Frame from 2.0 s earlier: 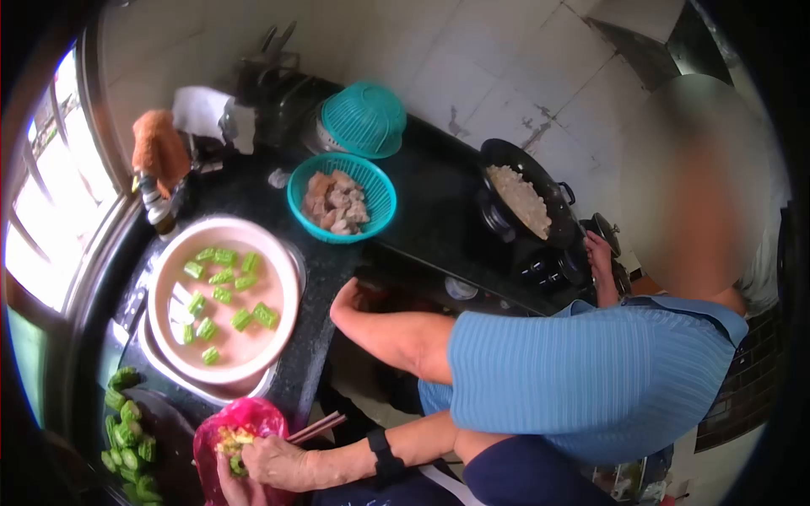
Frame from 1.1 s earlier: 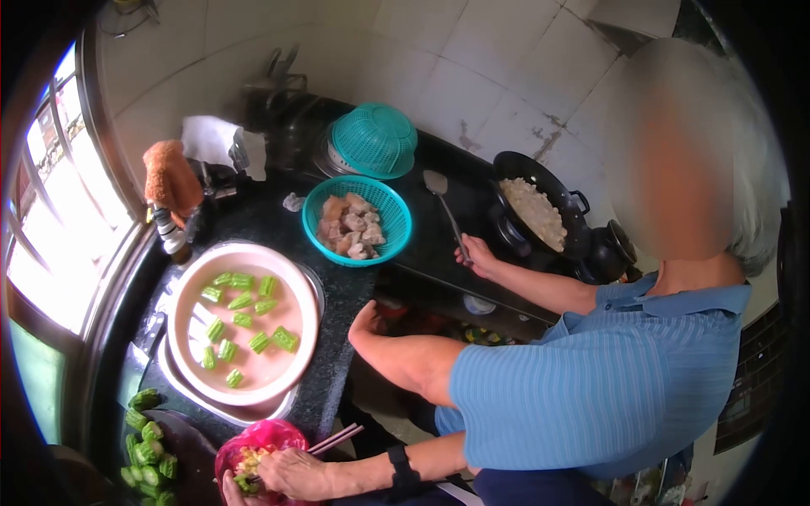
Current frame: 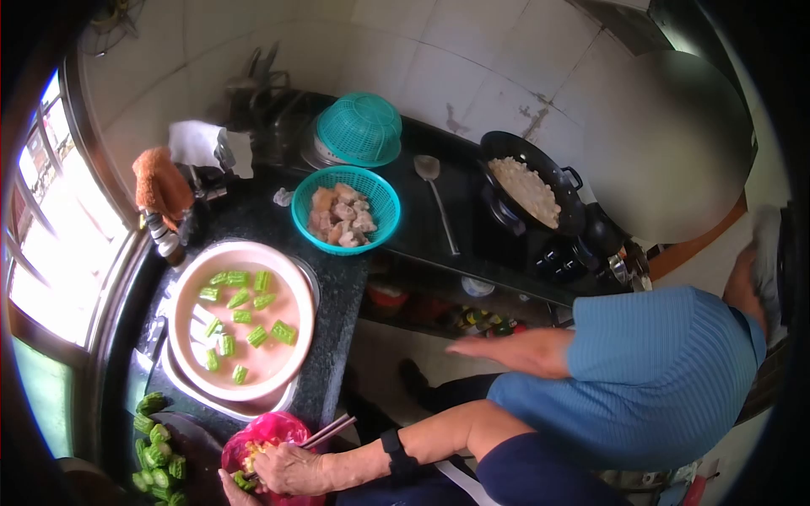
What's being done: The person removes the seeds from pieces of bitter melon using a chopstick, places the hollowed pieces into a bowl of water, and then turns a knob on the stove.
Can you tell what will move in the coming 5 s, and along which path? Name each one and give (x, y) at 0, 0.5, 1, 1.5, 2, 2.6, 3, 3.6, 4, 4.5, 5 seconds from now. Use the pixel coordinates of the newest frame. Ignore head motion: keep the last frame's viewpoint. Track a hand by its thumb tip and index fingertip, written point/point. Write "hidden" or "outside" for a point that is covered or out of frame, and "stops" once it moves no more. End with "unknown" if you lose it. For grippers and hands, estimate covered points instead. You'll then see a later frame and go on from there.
pair of dark red chopsticks: (316, 439) (298, 431) (294, 430) (299, 416) (279, 446) (300, 430) (310, 422) (310, 421) (312, 422) (291, 448) (290, 442)
bitter melon piece: (244, 481) (251, 489) (235, 501) (253, 488) outside (272, 496) (274, 490) (254, 490) (242, 475) (234, 496) (232, 501)
left hand: (223, 475)/(235, 466) (222, 472)/(238, 477) (224, 473)/(238, 477) (242, 469)/(251, 467) (231, 482)/(242, 486) (265, 479)/(265, 472) (264, 475)/(261, 470) (227, 484)/(236, 476) (236, 469)/(236, 462) (233, 474)/(238, 475) (233, 480)/(234, 476)
right hand: (264, 480)/(270, 466) (271, 486)/(269, 472) (275, 457)/(276, 453) (282, 462)/(277, 455) (272, 478)/(270, 471) (277, 475)/(277, 469) (289, 471)/(286, 465) (286, 467)/(281, 458) (281, 460)/(276, 455) (275, 472)/(278, 468) (270, 460)/(270, 454)

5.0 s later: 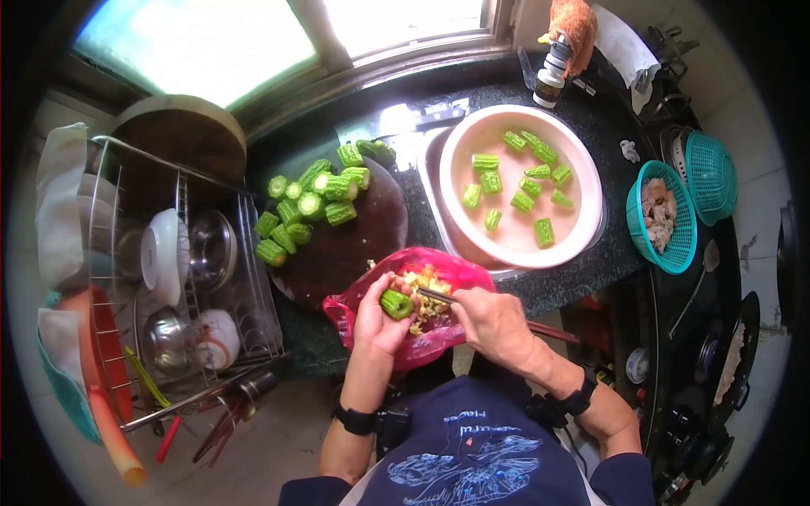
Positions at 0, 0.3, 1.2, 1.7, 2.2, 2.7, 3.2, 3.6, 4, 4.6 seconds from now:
pair of dark red chopsticks: (496, 316) (495, 320) (506, 259) (534, 256) (520, 296) (486, 323) (497, 327) (504, 329) (465, 334) (489, 328)
bitter melon piece: (396, 304) (416, 328) (470, 260) (511, 224) stops
bitter melon piece: (299, 233) (299, 233) (299, 233) (293, 232) (308, 255) (408, 308) (417, 309) (428, 310) (414, 308) (419, 306)
left hand: (387, 277)/(392, 276) (425, 296)/(422, 290) (409, 266)/(413, 248) (305, 241)/(287, 228) (284, 254)/(293, 249) (390, 285)/(402, 282) (407, 287)/(411, 282) (417, 282)/(423, 281) (398, 280)/(407, 278) (402, 272)/(409, 280)
right hand: (459, 308)/(464, 304) (452, 309)/(460, 307) (477, 266)/(489, 252) (522, 250)/(524, 248) (489, 275)/(486, 263) (450, 322)/(444, 302) (456, 323)/(462, 316) (453, 322)/(453, 311) (435, 321)/(441, 329) (443, 322)/(448, 316)

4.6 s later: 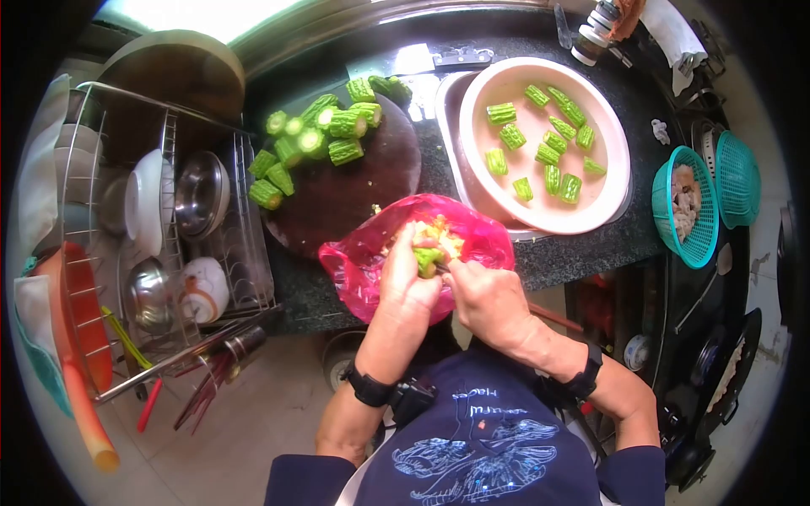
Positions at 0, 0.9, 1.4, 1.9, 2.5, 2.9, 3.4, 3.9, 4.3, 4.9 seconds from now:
pair of dark red chopsticks: (506, 295) (503, 286) (513, 275) (508, 289) (520, 279) (505, 287) (525, 287) (497, 300) (516, 289) (485, 279)
bitter melon piece: (428, 261) (420, 263) (399, 254) (404, 260) (424, 275) (396, 264) (412, 267) (394, 267) (418, 286) (421, 272)
left hand: (412, 221)/(419, 230) (412, 219)/(414, 229) (429, 241)/(429, 230) (397, 230)/(405, 231) (421, 240)/(428, 238) (389, 234)/(397, 227) (409, 233)/(411, 222) (381, 228)/(387, 224) (432, 250)/(428, 243) (405, 242)/(425, 231)
right hand: (455, 283)/(461, 276) (451, 275)/(452, 265) (468, 263)/(471, 255) (468, 283)/(463, 262) (456, 290)/(454, 276) (457, 285)/(461, 278) (463, 288)/(464, 273) (453, 294)/(456, 290) (475, 272)/(475, 267) (436, 287)/(443, 252)

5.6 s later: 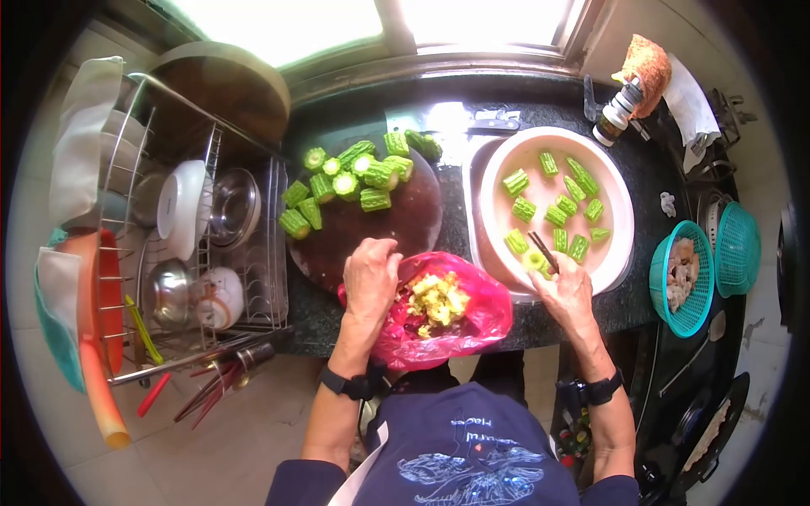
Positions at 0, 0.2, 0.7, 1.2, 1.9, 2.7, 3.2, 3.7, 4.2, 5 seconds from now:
pair of dark red chopsticks: (558, 271) (559, 271) (566, 285) (553, 297) (549, 314) (499, 344) (515, 362) (548, 363) (536, 354) (449, 361)
bitter melon piece: (535, 261) (550, 270) stops
bitter melon piece: (375, 199) (375, 199) (375, 199) (375, 199) (374, 218) (421, 300) (436, 310) (462, 325) (450, 315) (407, 326)
left hand: (395, 254)/(392, 244) (398, 261)/(396, 257) (392, 250)/(391, 246) (408, 253)/(396, 248) (374, 228)/(362, 205) (406, 276)/(432, 282) (433, 290)/(437, 287) (458, 310)/(462, 305) (433, 287)/(448, 289) (385, 291)/(396, 301)
right hand: (537, 270)/(549, 258) (539, 273)/(549, 265) (547, 284)/(554, 273) (548, 279)/(546, 289) (530, 293)/(529, 292) (464, 330)/(462, 318) (478, 343)/(484, 343) (497, 354)/(504, 354) (477, 350)/(479, 341) (420, 355)/(425, 370)

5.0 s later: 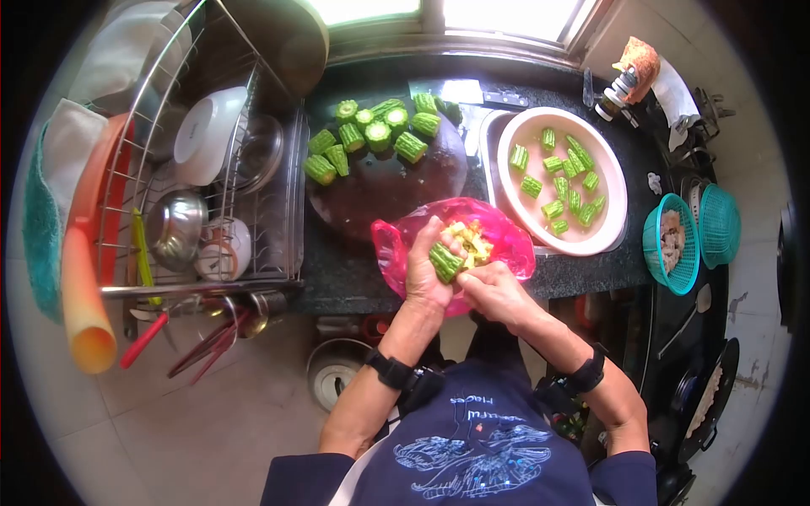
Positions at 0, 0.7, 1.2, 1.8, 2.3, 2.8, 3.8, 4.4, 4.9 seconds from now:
pair of dark red chopsticks: (494, 288) (486, 289) (506, 278) (499, 279) (526, 286) (538, 293) (547, 287) (518, 286) (525, 265)
bitter melon piece: (444, 262) (448, 265) (462, 249) (456, 253) (443, 250) (466, 254) (466, 262) (466, 259) (488, 238)
left hand: (431, 218)/(440, 230) (448, 232)/(436, 225) (452, 217)/(455, 218) (447, 209)/(452, 220) (421, 212)/(435, 220) (448, 219)/(462, 225) (449, 224)/(461, 230) (443, 224)/(461, 236) (468, 238)/(477, 227)
right hand: (464, 284)/(468, 301) (458, 271)/(461, 287) (487, 267)/(483, 257) (474, 269)/(476, 294) (499, 273)/(503, 275) (487, 282)/(487, 273) (499, 280)/(500, 273) (491, 288)/(478, 267) (498, 248)/(488, 237)

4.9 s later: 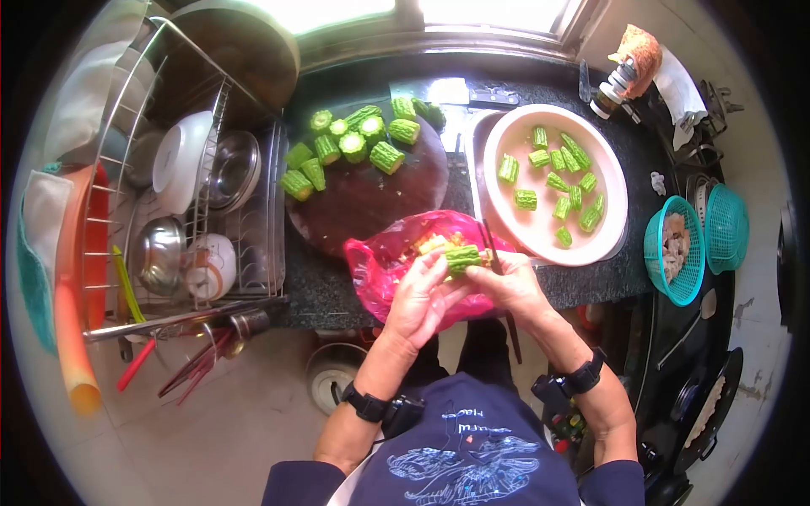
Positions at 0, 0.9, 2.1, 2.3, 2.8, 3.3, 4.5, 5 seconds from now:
pair of dark red chopsticks: (501, 288) hidden (497, 287) (498, 287) (495, 284) (518, 304) (478, 319) (485, 312)
bitter melon piece: (461, 259) (456, 267) (448, 283) (444, 279) (440, 274) (430, 279) (434, 266) (438, 276)
left hand: (439, 260)/(453, 245) (441, 269)/(440, 260) (442, 259)/(460, 255) (432, 255)/(446, 250) (423, 250)/(445, 248) (413, 245)/(424, 254) (413, 221)/(422, 248) (419, 226)/(427, 246)

